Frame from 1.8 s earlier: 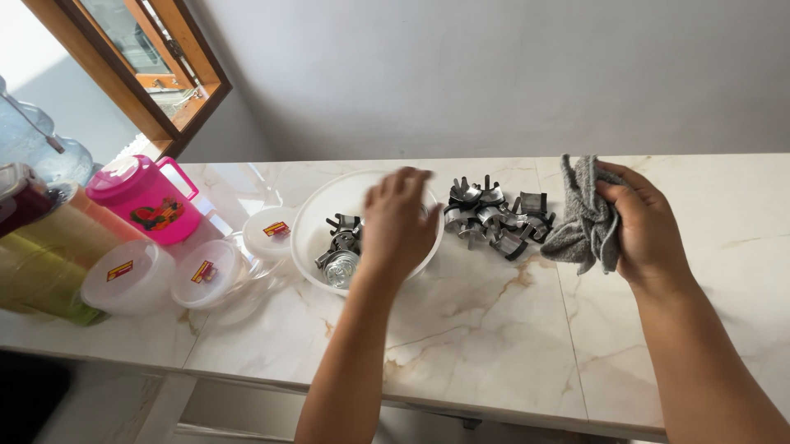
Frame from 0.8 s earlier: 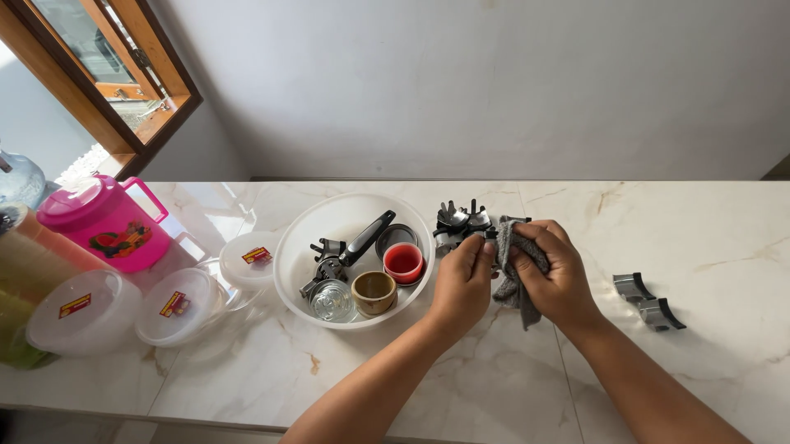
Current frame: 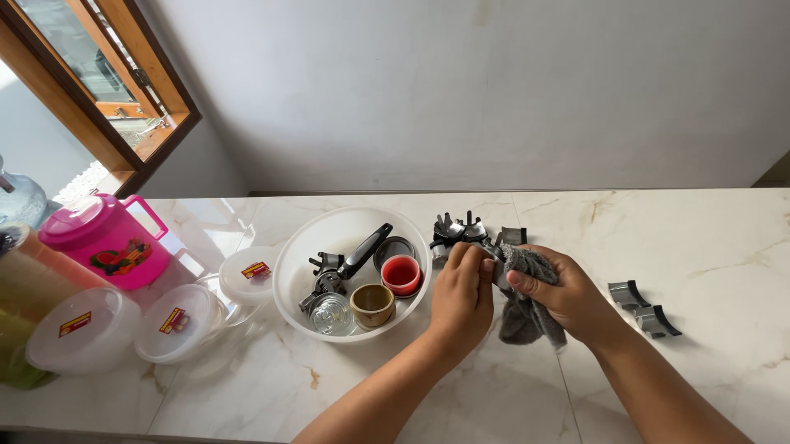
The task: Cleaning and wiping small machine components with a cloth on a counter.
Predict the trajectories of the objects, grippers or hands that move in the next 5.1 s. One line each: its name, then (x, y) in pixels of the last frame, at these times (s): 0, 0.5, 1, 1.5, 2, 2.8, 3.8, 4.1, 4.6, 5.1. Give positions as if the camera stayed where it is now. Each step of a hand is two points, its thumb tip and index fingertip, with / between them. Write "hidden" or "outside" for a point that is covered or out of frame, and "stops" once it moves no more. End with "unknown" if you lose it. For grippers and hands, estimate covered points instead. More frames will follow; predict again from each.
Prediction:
grey cloth: (528, 296) (562, 310) (554, 280) (561, 262) (593, 249) (556, 261) (523, 300) (493, 279) (482, 293) (500, 296)
curved pronged metal clip: (494, 257) (518, 284) (388, 282) (310, 282) stops
curved pronged metal clip: (451, 269) (451, 269) (451, 269) (451, 269) (467, 259) (507, 259) (465, 249) (463, 254) (472, 253) (470, 262)
left hand: (488, 258)/(489, 274) (497, 275)/(497, 271) (318, 260)/(315, 263) (398, 266)/(389, 259) (466, 288)/(463, 278) (501, 269)/(512, 242) (477, 254)/(465, 232) (464, 245)/(472, 255) (454, 242)/(460, 254) (487, 258)/(480, 271)
right hand: (516, 277)/(505, 261) (584, 287)/(543, 293) (573, 241)/(540, 257) (592, 220)/(566, 230) (630, 205)/(611, 206) (544, 252)/(546, 236) (523, 284)/(508, 271) (495, 296)/(489, 265) (487, 303)/(468, 272) (500, 288)/(485, 248)

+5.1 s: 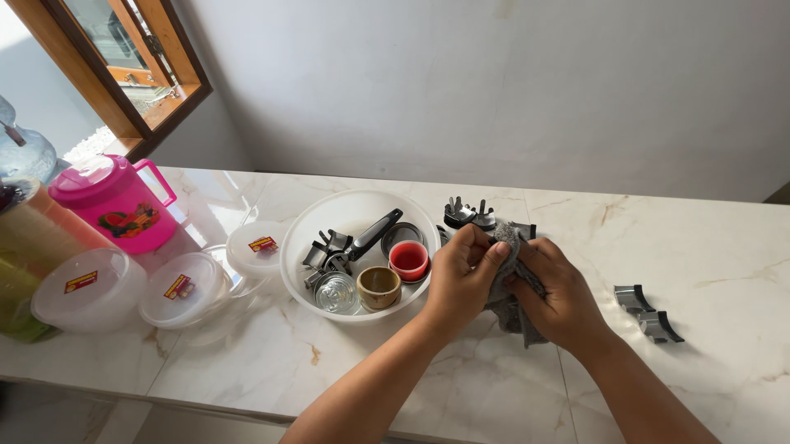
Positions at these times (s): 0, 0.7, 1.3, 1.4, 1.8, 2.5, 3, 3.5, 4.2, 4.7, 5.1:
grey cloth: (512, 281) (497, 271) (532, 247) (536, 247) (637, 211) (550, 251) (510, 294) (502, 303) (492, 287) (490, 287) (514, 293)
curved pronged metal clip: (490, 242) (482, 234) (328, 238) (322, 251) (313, 256) stops
curved pronged metal clip: hidden hidden hidden hidden hidden (495, 239) (506, 238) (501, 226) (492, 236) (485, 229) (479, 238)
left hand: (504, 241)/(495, 254) (463, 221)/(478, 223) (325, 231)/(325, 233) (320, 251)/(313, 251) (456, 239)/(448, 225) (488, 222)/(509, 231) (498, 226)/(518, 228) (489, 218)/(522, 227) (479, 212)/(513, 234) (468, 210)/(501, 226) (467, 209)/(470, 212)
right hand: (513, 273)/(502, 232) (506, 272)/(508, 225) (543, 243)/(558, 189) (548, 241)/(564, 187) (686, 204)/(715, 152) (548, 251)/(548, 212) (504, 288)/(489, 261) (512, 286)/(497, 249) (503, 286)/(487, 247) (501, 285)/(486, 247) (521, 271)/(505, 243)

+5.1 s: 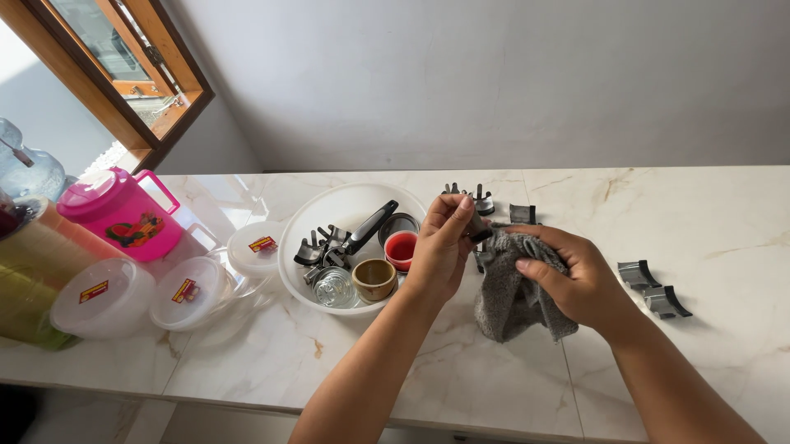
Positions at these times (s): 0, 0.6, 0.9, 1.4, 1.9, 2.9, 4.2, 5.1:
grey cloth: (516, 286) (495, 268) (505, 255) (489, 255) (493, 261) (535, 251) (512, 274) (512, 287)
curved pronged metal clip: (479, 229) (487, 214) (481, 212) (469, 212) (474, 219) (347, 249) (312, 252) (312, 252)
left hand: (465, 200)/(468, 202) (467, 206)/(481, 205) (480, 211)/(493, 203) (445, 198)/(490, 199) (432, 194)/(489, 214) (338, 247)/(330, 225) (487, 242)/(505, 221) (514, 225)/(510, 205)
right hand: (522, 263)/(505, 235) (489, 276)/(481, 237) (499, 265)/(509, 212) (486, 283)/(486, 231) (491, 287)/(486, 230) (541, 246)/(557, 195) (505, 284)/(495, 251) (497, 283)/(494, 264)

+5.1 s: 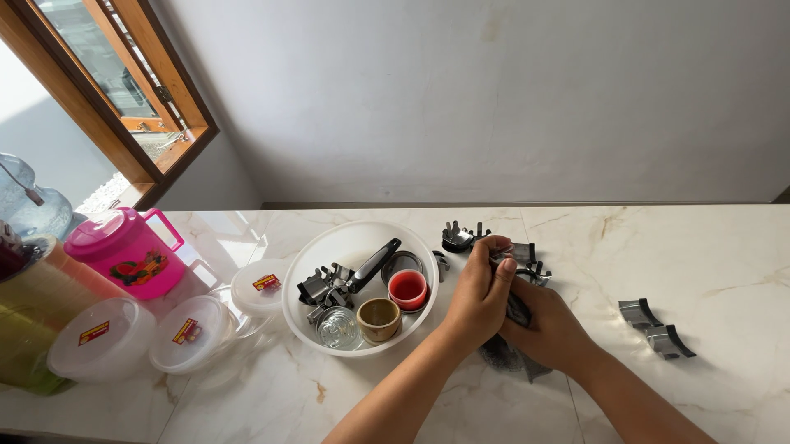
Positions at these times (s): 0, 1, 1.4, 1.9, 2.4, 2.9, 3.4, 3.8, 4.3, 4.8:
grey cloth: (512, 323) (500, 314) (506, 314) (502, 296) (491, 315) (485, 314) (508, 336) (515, 342) (534, 322) (539, 318)
curved pronged metal clip: (500, 258) (493, 249) (495, 250) (488, 241) (489, 258) (478, 254) (498, 257) (515, 260) (537, 264) (513, 258)
left hand: (511, 262)/(507, 242) (478, 237)/(509, 246) (479, 246)/(496, 248) (492, 256)/(506, 254) (495, 252)/(506, 271) (484, 245)/(492, 263) (516, 266)/(525, 266) (523, 293)/(539, 280) (506, 253)/(529, 256) (496, 251)/(511, 254)
right hand: (497, 319)/(493, 300) (494, 322)/(482, 280) (511, 303)/(509, 262) (494, 315)/(501, 252) (487, 325)/(478, 285) (488, 330)/(481, 286) (515, 307)/(505, 265) (518, 330)/(505, 280) (539, 281)/(542, 295) (548, 271)/(536, 271)

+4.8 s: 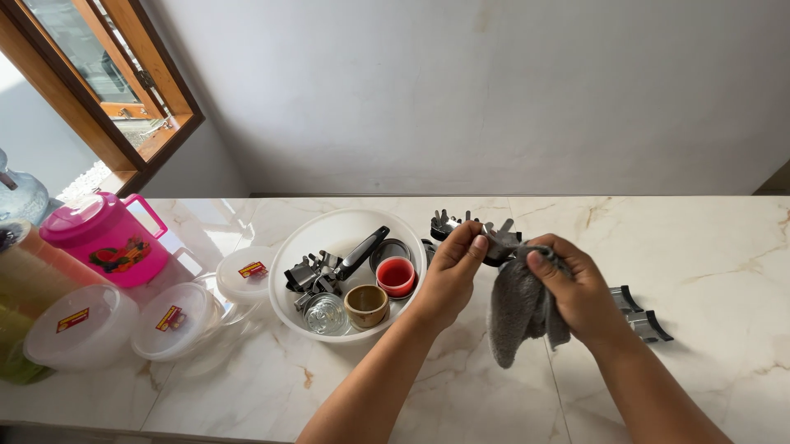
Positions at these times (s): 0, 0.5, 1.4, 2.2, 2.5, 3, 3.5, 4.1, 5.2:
grey cloth: (523, 302) (491, 312) (496, 308) (511, 284) (496, 305) (496, 307) (498, 301) (533, 277) (627, 245)
curved pronged metal clip: (499, 243) (501, 240) (495, 245) (496, 243) (488, 238) (492, 243) (493, 243) (401, 205) hidden
left hand: (482, 237)/(497, 240) (481, 238)/(494, 244) (480, 238)/(493, 252) (473, 235)/(489, 244) (468, 233)/(481, 242) (479, 248)/(488, 243) (483, 240)/(493, 250) (400, 225)/(402, 220) (439, 260)/(430, 240)
right hand: (533, 256)/(521, 257) (500, 286)/(490, 257) (514, 281)/(510, 248) (521, 271)/(525, 236) (505, 285)/(503, 252) (504, 289)/(502, 254) (505, 280)/(502, 246) (540, 248)/(541, 229) (684, 213)/(683, 200)

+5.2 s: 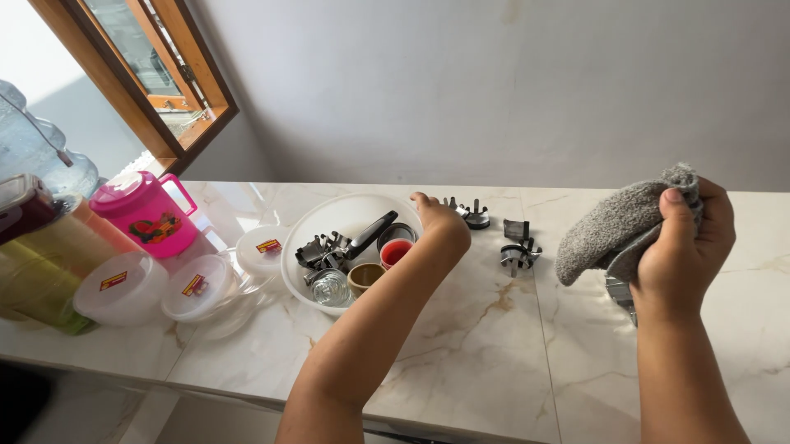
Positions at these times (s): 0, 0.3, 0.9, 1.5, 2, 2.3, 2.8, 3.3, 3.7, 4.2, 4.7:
grey cloth: (617, 232) (621, 232) (521, 255) (473, 258) (480, 264) (483, 267) (481, 262) (498, 248) (477, 256) (473, 256) (495, 254)
curved pronged metal clip: hidden hidden (487, 219) (456, 221) (467, 218) (479, 215) (472, 220) (462, 204) (476, 209) (471, 205) (467, 211)
left hand: (442, 245)/(436, 226) (447, 240)/(439, 234) (461, 202)/(474, 215) (445, 213)/(457, 221) (449, 214)/(452, 221) (465, 226)/(469, 222) (471, 226)/(472, 225) (446, 210)/(450, 214) (464, 219)/(464, 224) (450, 214)/(455, 217) (448, 212)/(452, 217)
right hand: (675, 201)/(676, 187) (669, 201)/(670, 185) (519, 229)/(525, 205) (471, 262)/(476, 231) (487, 255)/(496, 215) (489, 254)/(501, 211) (486, 259)/(489, 216) (500, 243)/(515, 201) (484, 260)/(489, 216) (476, 259)/(472, 225) (493, 253)/(503, 205)

